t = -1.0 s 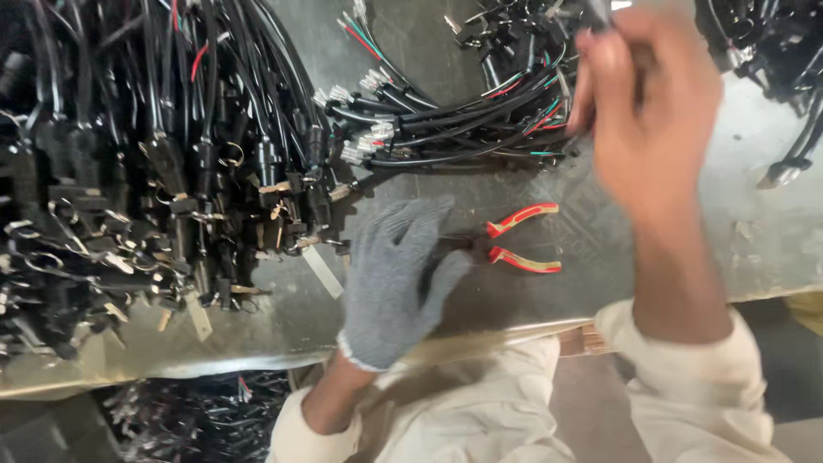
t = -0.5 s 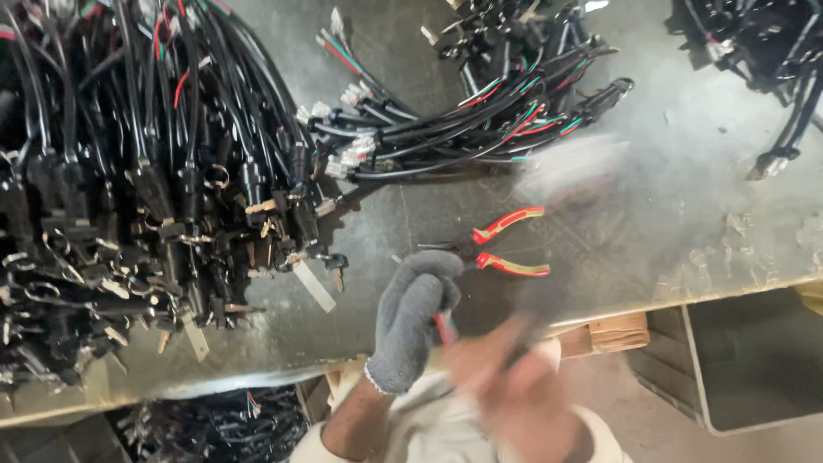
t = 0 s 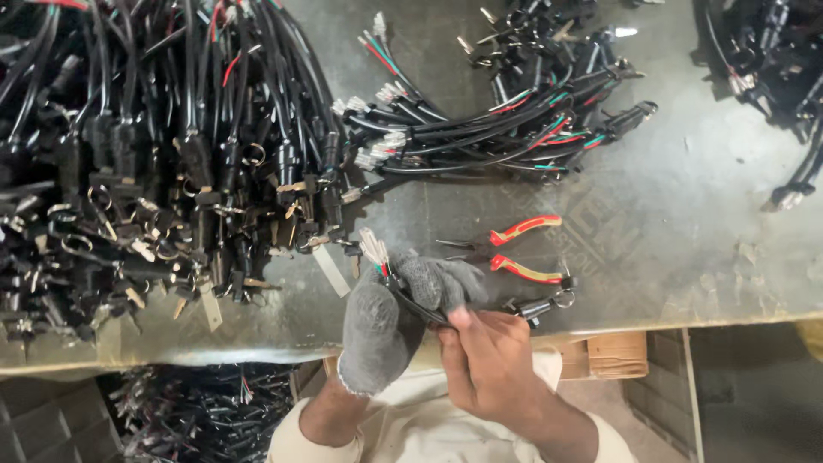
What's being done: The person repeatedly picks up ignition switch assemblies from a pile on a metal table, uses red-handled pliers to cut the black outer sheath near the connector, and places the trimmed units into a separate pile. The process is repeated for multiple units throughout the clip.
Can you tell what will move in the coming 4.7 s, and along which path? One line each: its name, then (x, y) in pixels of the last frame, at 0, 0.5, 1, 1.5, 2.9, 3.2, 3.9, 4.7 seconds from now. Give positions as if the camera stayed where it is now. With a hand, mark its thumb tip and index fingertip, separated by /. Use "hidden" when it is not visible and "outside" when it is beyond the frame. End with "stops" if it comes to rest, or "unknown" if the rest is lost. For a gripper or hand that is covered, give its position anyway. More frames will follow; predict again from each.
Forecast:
black ignition switch with cable: (469, 319) (495, 302) (496, 312) (496, 314) (585, 396) (448, 306) (376, 326) (381, 292)
left hand: (368, 284)/(428, 293) (421, 295)/(422, 268) (431, 319)/(449, 299) (436, 327)/(446, 298) (528, 430)/(520, 390) (438, 319)/(456, 298) (444, 325)/(425, 299) (440, 323)/(435, 287)
right hand: (444, 335)/(452, 335) (449, 301)/(454, 281) (462, 322)/(461, 312) (451, 323)/(460, 330) (771, 440)/(705, 411) (535, 275)/(532, 236) (468, 313)/(459, 282) (466, 327)/(452, 299)

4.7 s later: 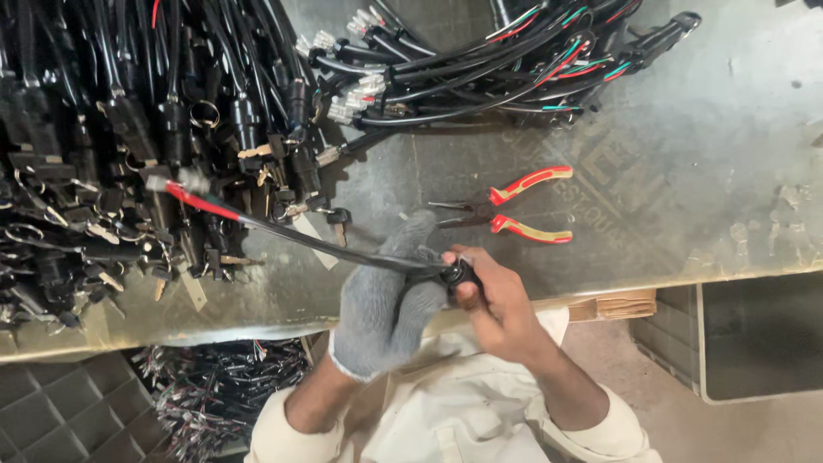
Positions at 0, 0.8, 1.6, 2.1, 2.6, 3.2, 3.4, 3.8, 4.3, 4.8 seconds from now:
red and yellow pliers: (504, 210) (504, 210) (502, 215) (478, 286) (467, 277) (484, 291) (475, 296) (484, 299) (489, 213) (493, 210)
black ignition switch with cable: (373, 260) (373, 359) (398, 194) (466, 244) (434, 228) (492, 243) (498, 234) (494, 267) (184, 129) hidden
left hand: (438, 292)/(431, 253) (451, 358)/(458, 325) (415, 288)/(418, 259) (424, 312)/(415, 261) (451, 320)/(416, 257) (426, 309)/(424, 265) (419, 306)/(424, 260) (458, 367)/(460, 280) (230, 205)/(154, 149) (464, 258)/(440, 188)
right hand: (468, 290)/(452, 261) (456, 333)/(437, 300) (491, 241)/(518, 204) (455, 275)/(464, 248) (466, 288)/(462, 258) (480, 292)/(490, 277) (464, 307)/(471, 273) (435, 291)/(470, 277) (462, 225)/(495, 160) (616, 112)/(629, 106)

